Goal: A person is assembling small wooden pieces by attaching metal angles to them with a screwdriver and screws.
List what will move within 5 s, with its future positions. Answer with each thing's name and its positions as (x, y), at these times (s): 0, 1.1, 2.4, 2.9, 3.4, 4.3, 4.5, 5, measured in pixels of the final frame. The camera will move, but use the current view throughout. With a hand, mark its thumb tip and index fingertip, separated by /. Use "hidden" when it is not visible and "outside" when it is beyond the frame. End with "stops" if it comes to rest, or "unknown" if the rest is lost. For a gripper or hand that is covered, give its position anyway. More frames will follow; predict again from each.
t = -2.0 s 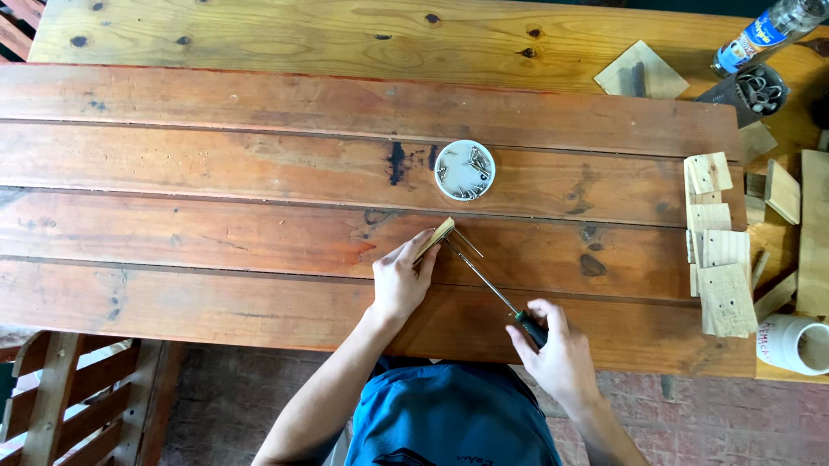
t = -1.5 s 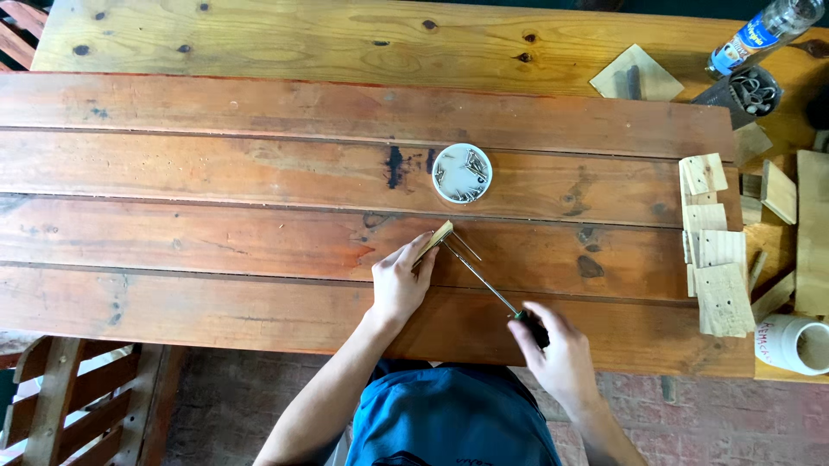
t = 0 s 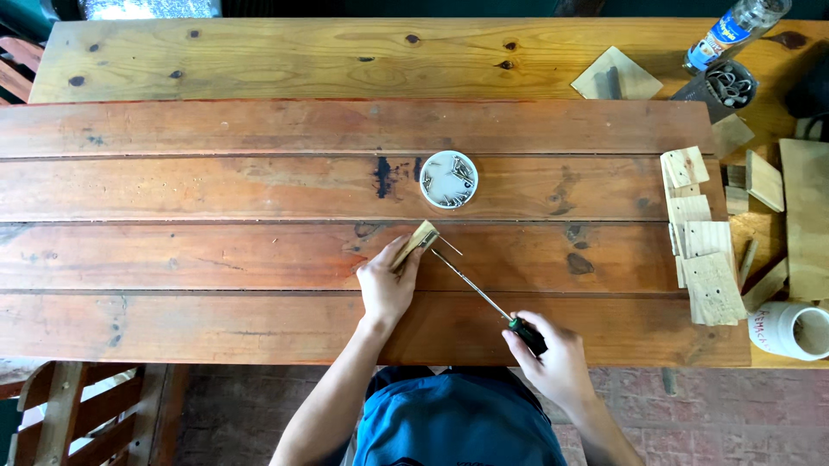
screwdriver with black and green handle: (492, 304) (631, 263) (631, 271) stops
wooden piece with metal angle bracket: (413, 246) (548, 259) (468, 291) stops
left hand: (418, 250)/(408, 237) (560, 261)/(555, 248) (453, 290)/(460, 277) (462, 306)/(462, 284) (457, 307)/(460, 281) (457, 311)/(448, 282) (464, 330)/(459, 315) (635, 393)/(621, 379)
right hand: (508, 335)/(514, 319) (635, 294)/(655, 282) (493, 305)/(495, 283) (493, 304)/(493, 282) (493, 307)/(494, 276) (509, 318)/(524, 286) (522, 336)/(549, 307) (656, 365)/(676, 359)

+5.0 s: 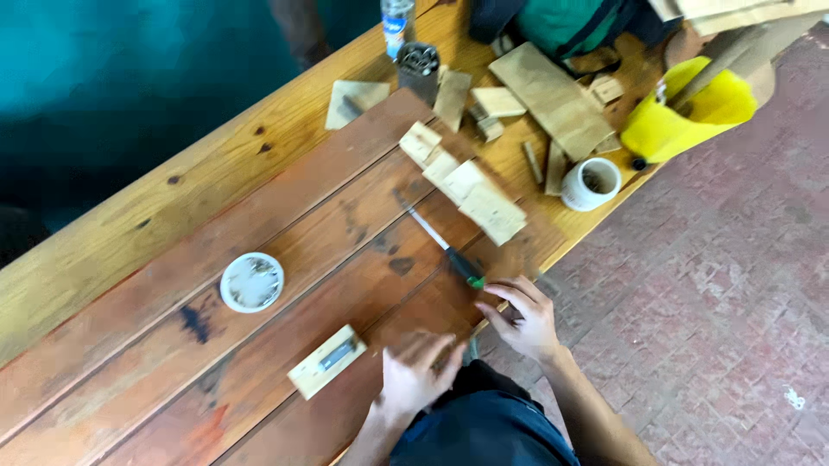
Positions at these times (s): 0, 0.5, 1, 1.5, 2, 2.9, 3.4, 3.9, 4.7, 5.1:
wooden piece with metal angle bracket: (326, 361) (326, 361) (326, 361) (326, 361) (326, 361) (324, 360) (332, 360) (334, 370) (309, 381) (321, 383)
short wooden piece with drilled holes: (492, 211) (492, 211) (487, 202) (477, 210) (385, 282) (371, 293) (364, 288) (356, 304) (343, 306) (330, 302)
left hand: (464, 344)/(454, 339) (458, 218)/(454, 203) (462, 210)/(459, 196) (451, 211)/(446, 205) (359, 300)/(353, 297) (335, 352)/(330, 326) (344, 354)/(327, 337) (341, 362)/(329, 343) (305, 349)/(293, 329) (314, 348)/(301, 327)
right hand: (477, 304)/(483, 290) (508, 239)/(531, 203) (505, 224)/(522, 197) (495, 234)/(510, 205) (399, 302)/(398, 260) (365, 330)/(369, 285) (368, 326)/(359, 285) (360, 343)/(349, 302) (350, 335)/(332, 319) (333, 319)/(323, 304)

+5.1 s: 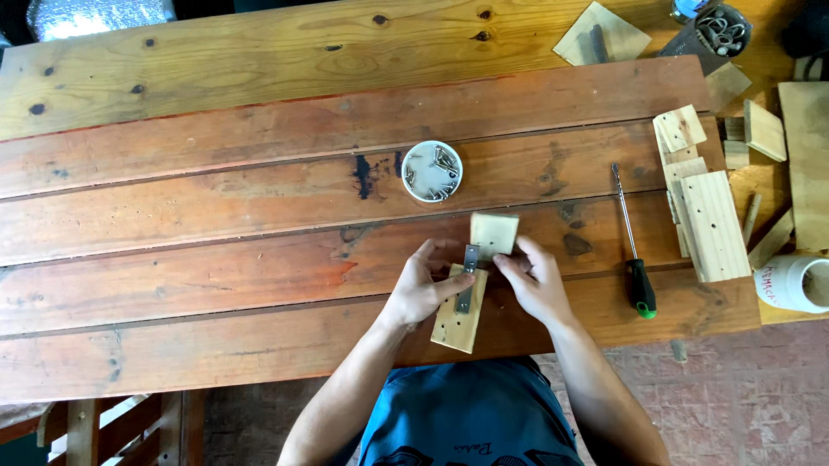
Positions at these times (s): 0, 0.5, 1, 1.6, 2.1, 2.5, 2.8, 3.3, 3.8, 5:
short wooden piece with drilled holes: (492, 237) (471, 241) (489, 242) (470, 245) (472, 237) (470, 236) (468, 235) (464, 238) (464, 240) (457, 239)
right hand: (496, 258)/(493, 238) (478, 261)/(472, 252) (502, 242)/(504, 219) (484, 249)/(480, 230) (485, 229)/(481, 212) (475, 247)/(483, 215) (467, 243)/(480, 224) (463, 246)/(473, 231) (463, 250)/(470, 232) (458, 248)/(466, 231)

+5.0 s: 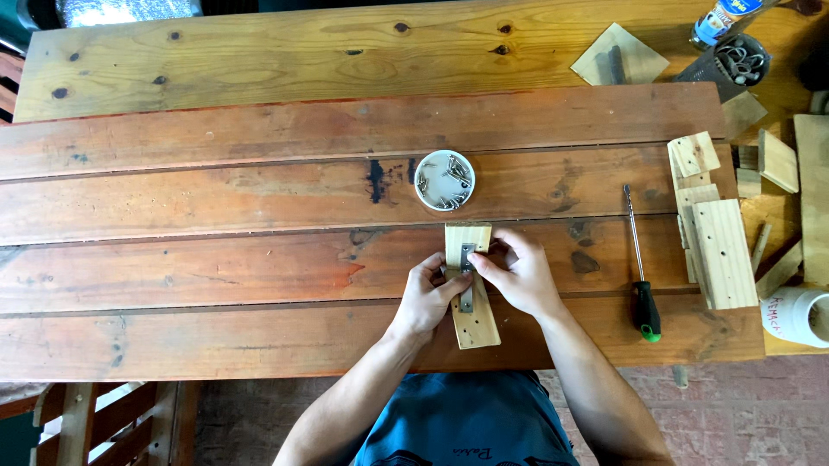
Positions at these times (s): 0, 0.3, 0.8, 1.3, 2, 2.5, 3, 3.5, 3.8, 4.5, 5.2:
wooden piece with metal angle bracket: (473, 311) (472, 307) (472, 307) (451, 292) (447, 268) (455, 274) (474, 296) (480, 305) (483, 307) (507, 304) (575, 278)
short wooden piece with drilled holes: (466, 247) (464, 244) (463, 244) (433, 231) (422, 210) (431, 214) (457, 230) (465, 239) (468, 239) (498, 239) (565, 219)
small metal screw: hidden hidden hidden hidden hidden (452, 220) (459, 238) (468, 248) (471, 248) (508, 249) (569, 231)
left hand: (476, 274)/(469, 265) (476, 272)/(469, 258) (476, 270)/(469, 261) (451, 256)/(445, 250) (439, 231)/(435, 225) (448, 238)/(444, 232) (468, 255)/(465, 246) (475, 263)/(472, 253) (479, 263)/(475, 254) (506, 260)/(504, 251) (578, 243)/(570, 227)
right hand: (467, 256)/(476, 240) (464, 253)/(475, 240) (467, 251)/(472, 235) (481, 225)/(481, 208) (453, 176)/(450, 174) (457, 227)/(458, 224) (463, 244)/(467, 246) (470, 253)/(475, 256) (474, 251)/(476, 254) (511, 251)/(513, 253) (646, 300)/(676, 285)

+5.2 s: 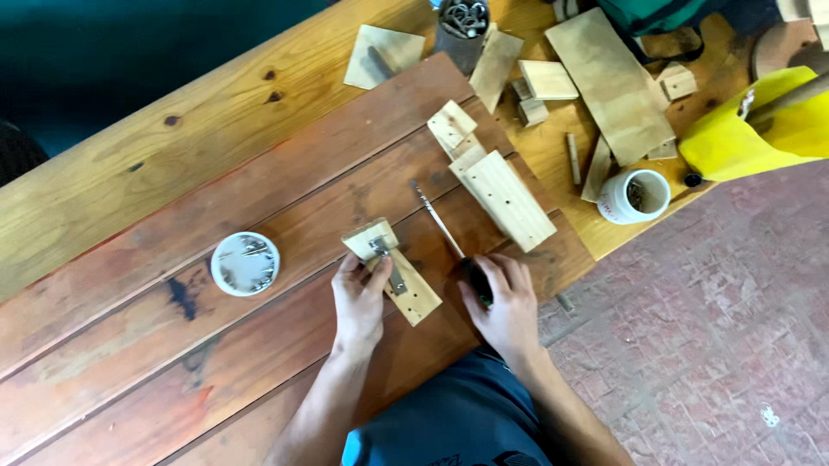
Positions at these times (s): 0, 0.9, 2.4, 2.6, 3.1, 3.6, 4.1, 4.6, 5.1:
screwdriver with black and green handle: (455, 246) (366, 312) (318, 357) (313, 356) (317, 352) (314, 346) (310, 346) (314, 345) (319, 344)
wooden piece with metal angle bracket: (407, 289) (321, 317) (277, 350) (276, 350) (276, 342) stops
short wooden piece with drilled holes: (370, 242) (266, 291) (237, 319) (234, 319) (232, 319) (223, 323) stops
small metal screw: (380, 250) (278, 295) hidden hidden hidden hidden hidden hidden hidden
left hand: (393, 257)/(380, 245) (288, 300)/(280, 296) (240, 334)/(231, 323) (237, 335)/(229, 323) (237, 334)/(227, 323) (232, 337)/(220, 328) stops
right hand: (463, 281)/(475, 257) (396, 340)/(394, 320) (350, 387)/(353, 370) (342, 384)/(348, 366) (343, 379)/(352, 359) (343, 374)/(352, 355) (338, 370)/(348, 353) (343, 369)/(351, 350) (341, 380)/(355, 342)

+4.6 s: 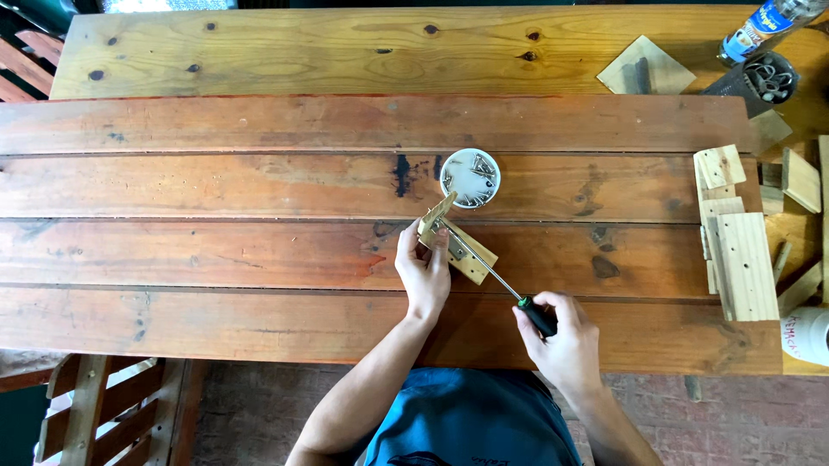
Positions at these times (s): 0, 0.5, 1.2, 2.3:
screwdriver with black and green handle: (499, 278) (497, 280) (503, 279) (673, 266)
wooden piece with metal angle bracket: (466, 254) (467, 253) (472, 253) (580, 252)
short wooden piece with drilled holes: (437, 215) (435, 217) (438, 219) (558, 206)
left hand: (441, 232)/(431, 219) (440, 232)/(431, 218) (447, 231)/(442, 218) (571, 219)/(563, 210)
right hand: (517, 313)/(537, 302) (507, 321)/(535, 298) (519, 316)/(536, 306) (666, 298)/(692, 294)

